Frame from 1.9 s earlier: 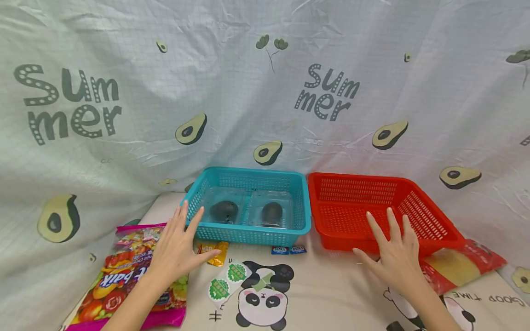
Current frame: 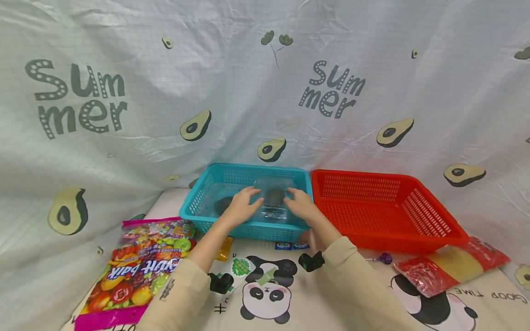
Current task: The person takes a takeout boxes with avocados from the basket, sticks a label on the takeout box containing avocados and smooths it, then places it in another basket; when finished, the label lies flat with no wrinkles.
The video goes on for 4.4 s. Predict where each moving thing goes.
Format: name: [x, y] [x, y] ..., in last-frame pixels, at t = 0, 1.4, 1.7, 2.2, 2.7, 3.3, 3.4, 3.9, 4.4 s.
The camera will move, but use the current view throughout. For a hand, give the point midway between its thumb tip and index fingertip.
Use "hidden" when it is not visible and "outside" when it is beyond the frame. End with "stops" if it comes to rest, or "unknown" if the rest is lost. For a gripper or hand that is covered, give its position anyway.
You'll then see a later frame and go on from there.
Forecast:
clear plastic box with avocado: [274, 200] [302, 266] [297, 274] stops
white label backing sheet: [233, 275] [233, 275] [233, 275] [233, 275] [234, 273] [236, 271] [236, 271] [239, 272] [261, 263]
round green label: [240, 267] [240, 267] [240, 267] [240, 267] [241, 267] [241, 267] [241, 267] [246, 261] [270, 254]
round green label: [224, 282] [224, 282] [224, 282] [224, 282] [226, 281] [229, 281] [230, 280] [232, 282] [250, 272]
left hand: [259, 195] [277, 286] [270, 289] [268, 284] [254, 271] [237, 269] [238, 268] [238, 257] [264, 253]
right hand: [283, 193] [322, 273] [316, 281] [314, 276] [319, 275] [321, 273] [322, 273] [323, 272] [312, 261]

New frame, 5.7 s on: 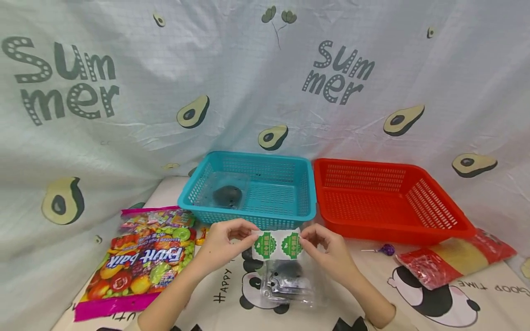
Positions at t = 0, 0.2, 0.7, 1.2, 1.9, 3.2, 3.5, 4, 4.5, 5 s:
white label backing sheet: [277, 246] [275, 247] [232, 241] [213, 261] [214, 268] stops
round green label: [291, 246] [290, 247] [301, 242] [301, 244] [296, 246] [294, 253] [293, 255] stops
round green label: [265, 246] [263, 247] [222, 243] [206, 262] hidden [204, 270] stops
left hand: [255, 234] [252, 238] [212, 234] [198, 255] [248, 247] [284, 246] [284, 247] [286, 253] [285, 273] [266, 261]
right hand: [296, 241] [295, 244] [307, 239] [306, 240] [301, 241] [297, 245] [296, 247] [295, 251] [297, 271] [310, 259]

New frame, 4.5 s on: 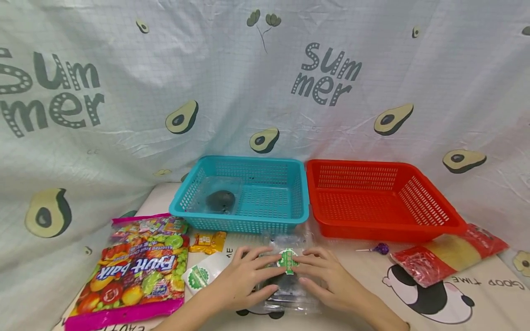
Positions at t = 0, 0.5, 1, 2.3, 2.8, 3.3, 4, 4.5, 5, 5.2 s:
clear plastic box with avocado: [288, 274] [288, 274] [288, 274] [314, 211] [337, 187] [340, 192] [339, 198] stops
round green label: [288, 261] [288, 261] [288, 262] [316, 202] [336, 174] [342, 183] [340, 195] stops
left hand: [279, 277] [260, 266] [263, 281] [287, 226] [322, 191] [331, 201] [333, 212] [299, 197] [210, 183] [196, 190]
right hand: [291, 274] [304, 262] [312, 264] [342, 213] [359, 177] [359, 186] [347, 200] [338, 186] [268, 186] [244, 192]

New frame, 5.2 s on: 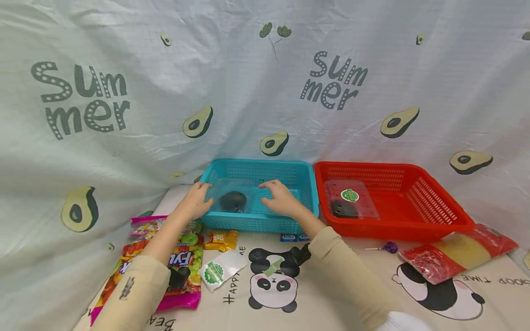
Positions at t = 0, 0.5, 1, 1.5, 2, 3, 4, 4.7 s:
clear plastic box with avocado: [233, 198] [232, 198] [242, 194] [259, 186] [283, 223] [293, 265] stops
left hand: [211, 191] [218, 200] [226, 198] [239, 195] [263, 245] [266, 288] [215, 261] [217, 261]
right hand: [256, 192] [237, 203] [248, 198] [272, 193] [306, 249] [315, 292] [320, 275] [321, 274]

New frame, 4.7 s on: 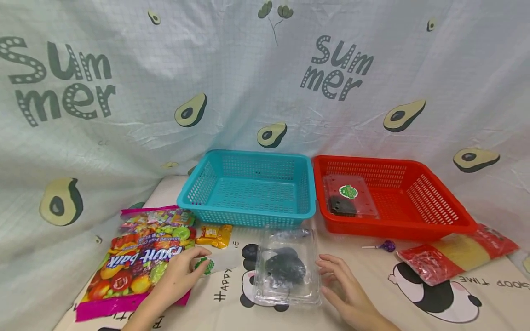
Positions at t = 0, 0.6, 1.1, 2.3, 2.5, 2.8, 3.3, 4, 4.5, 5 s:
white label backing sheet: [214, 266] [254, 243] [276, 243] [282, 240] [280, 241] [266, 236] [226, 246] [215, 258] stops
round green label: [205, 266] [246, 249] [278, 245] [282, 244] [281, 246] [285, 241] [283, 241] [282, 241] [285, 248] [287, 250]
left hand: [208, 258] [244, 240] [277, 239] [271, 234] [268, 234] [249, 228] [205, 234] [207, 241] [275, 242] [279, 245]
right hand: [315, 274] [301, 250] [282, 241] [288, 241] [286, 243] [290, 241] [289, 241] [288, 241] [290, 243] [290, 247]

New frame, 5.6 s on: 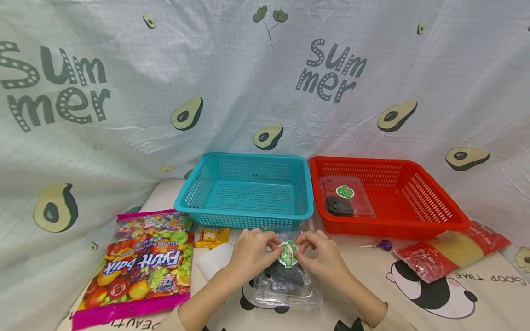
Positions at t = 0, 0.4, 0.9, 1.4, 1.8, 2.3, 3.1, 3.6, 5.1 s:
clear plastic box with avocado: [287, 270] [287, 270] [287, 270] [287, 270] [287, 270] [288, 267] [307, 248] [351, 210] [387, 198]
round green label: [288, 254] [288, 255] [287, 255] [288, 255] [288, 255] [287, 256] [308, 238] [354, 202] [391, 197]
left hand: [279, 248] [278, 248] [283, 261] [277, 269] [260, 265] [262, 278] [281, 269] [329, 240] [382, 222]
right hand: [292, 250] [291, 250] [288, 262] [292, 270] [311, 257] [310, 265] [327, 256] [372, 220] [397, 203]

